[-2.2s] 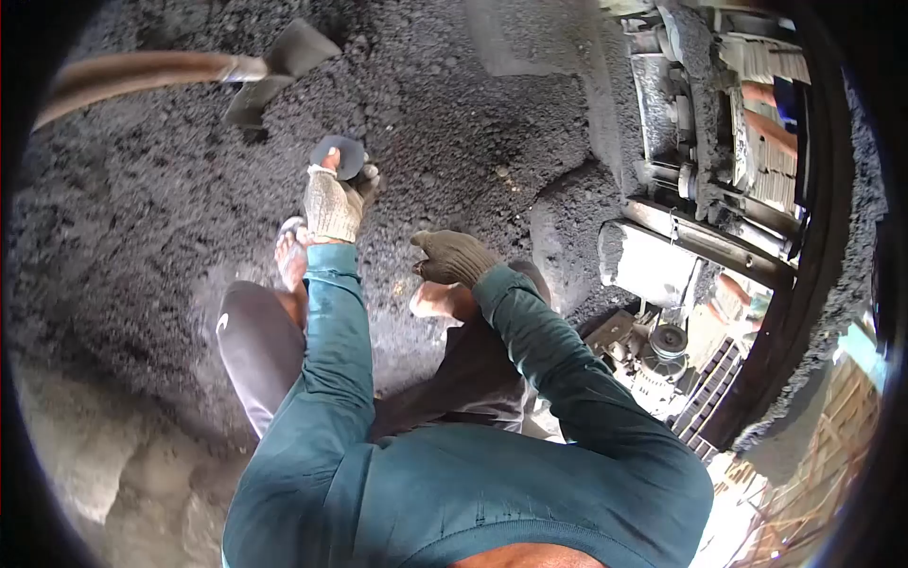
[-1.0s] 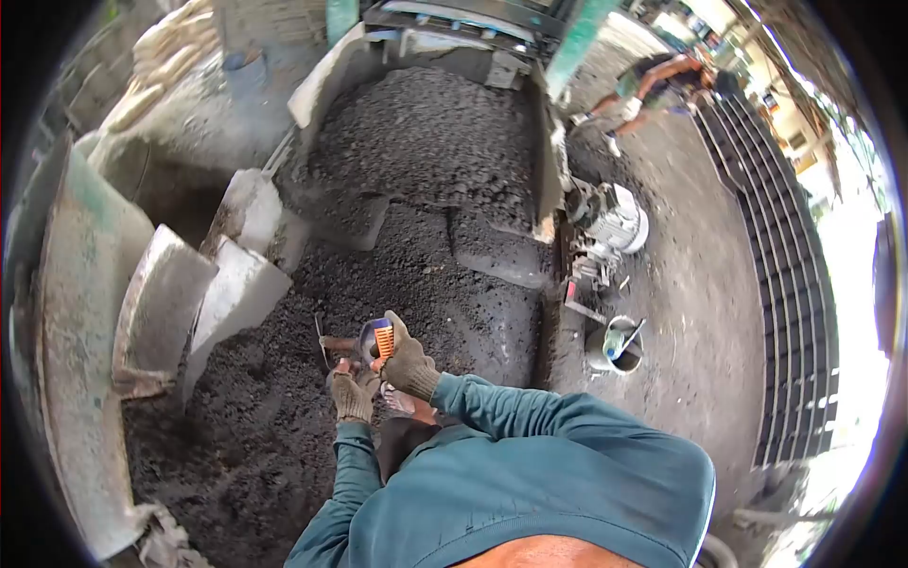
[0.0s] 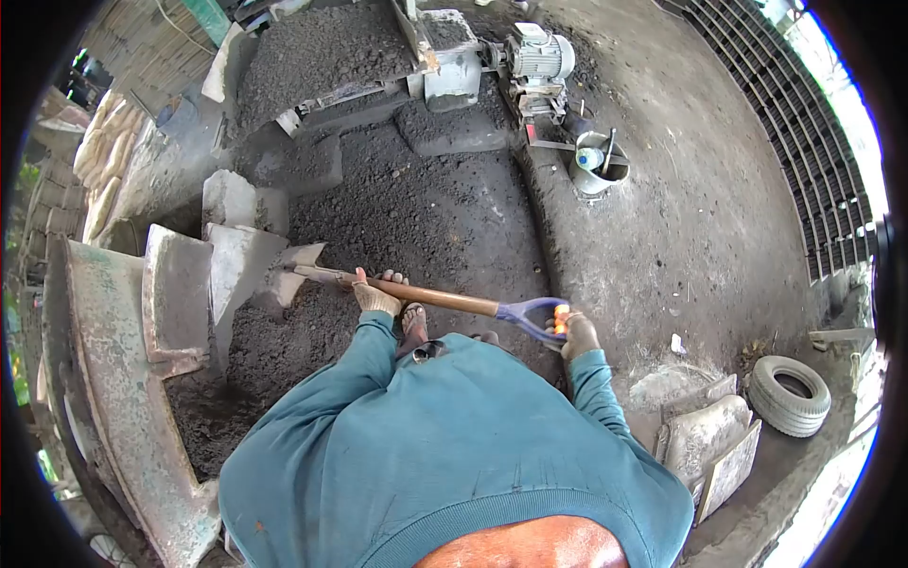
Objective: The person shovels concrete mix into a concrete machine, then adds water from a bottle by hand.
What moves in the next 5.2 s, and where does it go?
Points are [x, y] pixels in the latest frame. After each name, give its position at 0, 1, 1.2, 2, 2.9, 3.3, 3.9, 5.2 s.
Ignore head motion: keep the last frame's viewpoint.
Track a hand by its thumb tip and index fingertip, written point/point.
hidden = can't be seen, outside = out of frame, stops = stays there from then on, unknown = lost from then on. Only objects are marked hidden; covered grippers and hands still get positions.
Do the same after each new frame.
wooden shovel with blue and orange D-grip: [411, 294] [382, 319] [386, 276] [398, 158] [333, 45] [410, 158] [437, 199] [298, 12]
left hand: [355, 268]/[384, 276] [350, 293]/[364, 303] [377, 248]/[384, 258] [382, 107]/[385, 120] [335, 23]/[334, 30] [398, 109]/[397, 111] [435, 154]/[435, 156] [349, 32]/[420, 28]
right hand: [559, 314]/[556, 307] [529, 343]/[536, 326] [537, 350]/[539, 345] [549, 325]/[546, 329] [399, 109]/[393, 117] [523, 306]/[518, 300] [550, 401]/[548, 396] unknown

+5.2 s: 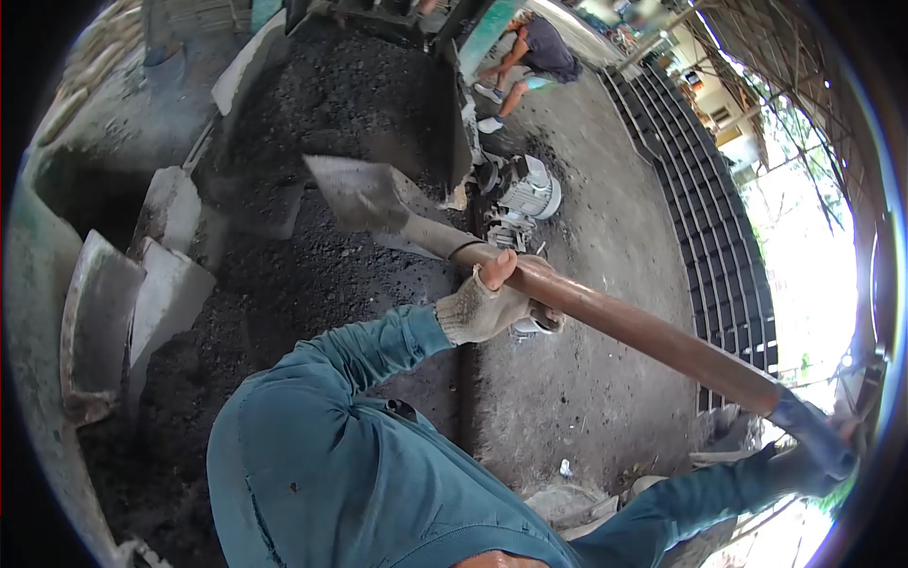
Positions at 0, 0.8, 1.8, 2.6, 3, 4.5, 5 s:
wooden shovel with blue and orange D-grip: [546, 287] [395, 120] [393, 443] [382, 518] [356, 508] [349, 498] [367, 475]
small round blue-gray disc: [301, 369] [301, 369] [301, 369] [301, 369] [301, 369] [392, 440] [553, 333]
left hand: [502, 247]/[557, 278] [372, 76]/[379, 90] [345, 468]/[352, 463] [374, 519]/[373, 506] [356, 522]/[366, 508] [339, 499]/[352, 489] [357, 472]/[367, 466]

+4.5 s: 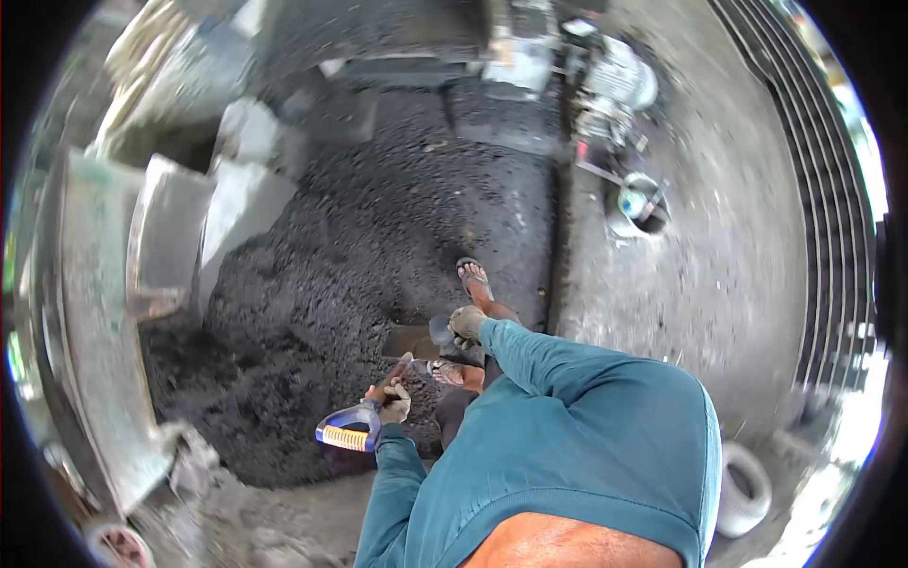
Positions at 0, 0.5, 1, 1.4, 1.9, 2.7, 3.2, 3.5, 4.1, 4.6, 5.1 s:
wooden shovel with blue and orange D-grip: [383, 388] [399, 362] [408, 367] [418, 362] [355, 439] [366, 436] [378, 383] [308, 308] [203, 299] [458, 465] [358, 401]
small round blue-gray disc: [441, 329] [642, 225] hidden hidden hidden hidden hidden hidden hidden hidden hidden
left hand: [371, 387]/[389, 379] [386, 356]/[401, 352] [401, 355]/[411, 347] [403, 417]/[426, 399] [429, 553]/[439, 534] [453, 518]/[450, 509] [451, 488]/[459, 470] [368, 467]/[387, 455] [268, 478]/[280, 447] [499, 525]/[500, 513] [422, 488]/[428, 474]
right hand: [446, 324]/[447, 328] [643, 234]/[641, 236] [467, 328]/[466, 321] [385, 298]/[390, 305] [293, 357]/[298, 352] [353, 427]/[357, 428] [340, 360]/[341, 355] [271, 272]/[271, 268] [182, 202]/[185, 200] [455, 476]/[456, 472] [340, 389]/[343, 385]

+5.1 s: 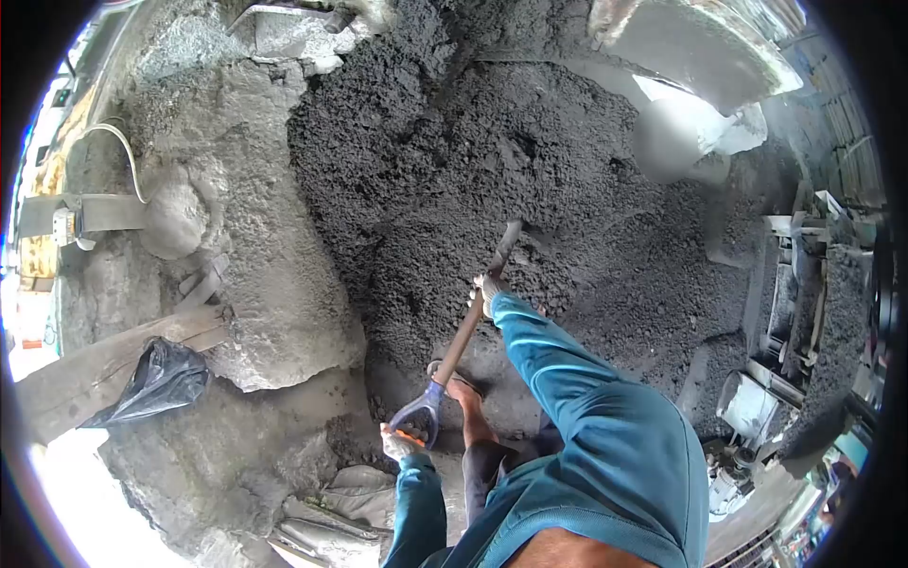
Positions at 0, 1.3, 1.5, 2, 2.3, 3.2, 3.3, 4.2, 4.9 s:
wooden shovel with blue and orange D-grip: [472, 317] [825, 426] [748, 451] [547, 529] [549, 541] [615, 504] [615, 493] [616, 424] [585, 493]
left hand: [378, 425]/[400, 431] [689, 470]/[695, 460] [553, 460]/[552, 452] [398, 544]/[404, 535] outside [594, 422]/[595, 425] [599, 416]/[600, 419] [606, 367]/[608, 371] [582, 459]/[582, 459]
right hand: [475, 275]/[479, 277] [851, 396]/[846, 395] [794, 447]/[794, 445] [610, 495]/[612, 490] [613, 454]/[617, 456] outside outside [637, 521]/[649, 508] [666, 532]/[676, 518]

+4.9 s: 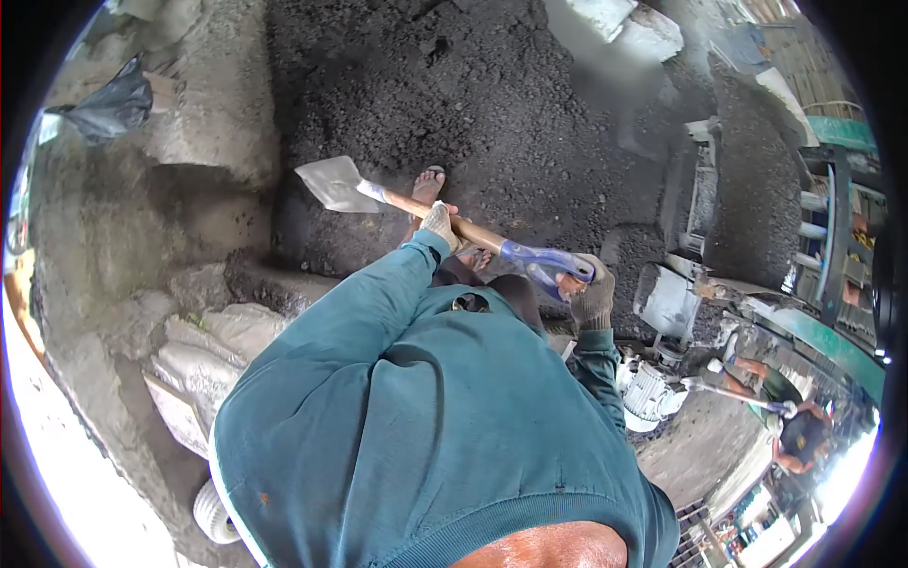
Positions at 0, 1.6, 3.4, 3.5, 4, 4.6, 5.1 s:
wooden shovel with blue and orange D-grip: [447, 220] [474, 302] [802, 353] [816, 330] [787, 294] [768, 251] [773, 226]
left hand: [450, 208]/[451, 213] [488, 288]/[488, 294] [819, 330]/[810, 342] [824, 293]/[816, 295] [774, 302]/[766, 299] outside [811, 404]/[791, 443]
right hand: [560, 275]/[570, 257] [531, 420]/[535, 416] [700, 485]/[694, 484] [744, 442]/[751, 456] [655, 343]/[656, 344] [616, 303]/[624, 307] [628, 275]/[636, 277]

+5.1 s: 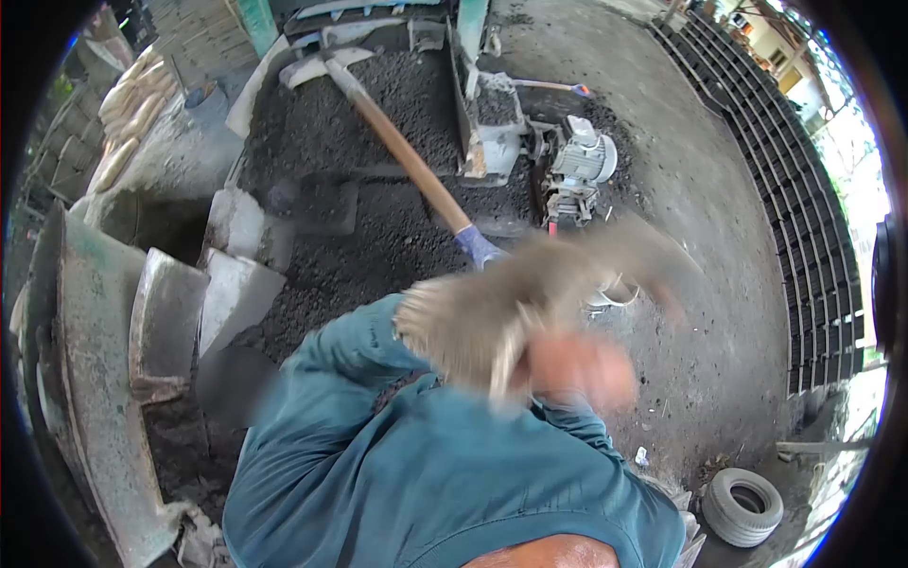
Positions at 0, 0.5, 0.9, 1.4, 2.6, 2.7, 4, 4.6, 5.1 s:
wooden shovel with blue and orange D-grip: [402, 149] [392, 175] [427, 321] [458, 432] [438, 280] [421, 246] [475, 344] [409, 170] [492, 217]
left hand: [617, 370]/[652, 318] [406, 170]/[409, 175] [414, 288]/[412, 297] [425, 402]/[433, 415] [446, 246]/[443, 248] [430, 211]/[429, 212] [499, 348]/[486, 330] [420, 138]/[419, 139] [432, 125]/[463, 149]
right hand: [497, 318]/[497, 311] [473, 349]/[471, 344] [555, 380]/[565, 366] [583, 446]/[595, 441] [562, 465]/[557, 460] [550, 446]/[546, 442] [546, 519]/[540, 517] [464, 326]/[454, 326] [682, 450]/[702, 427]

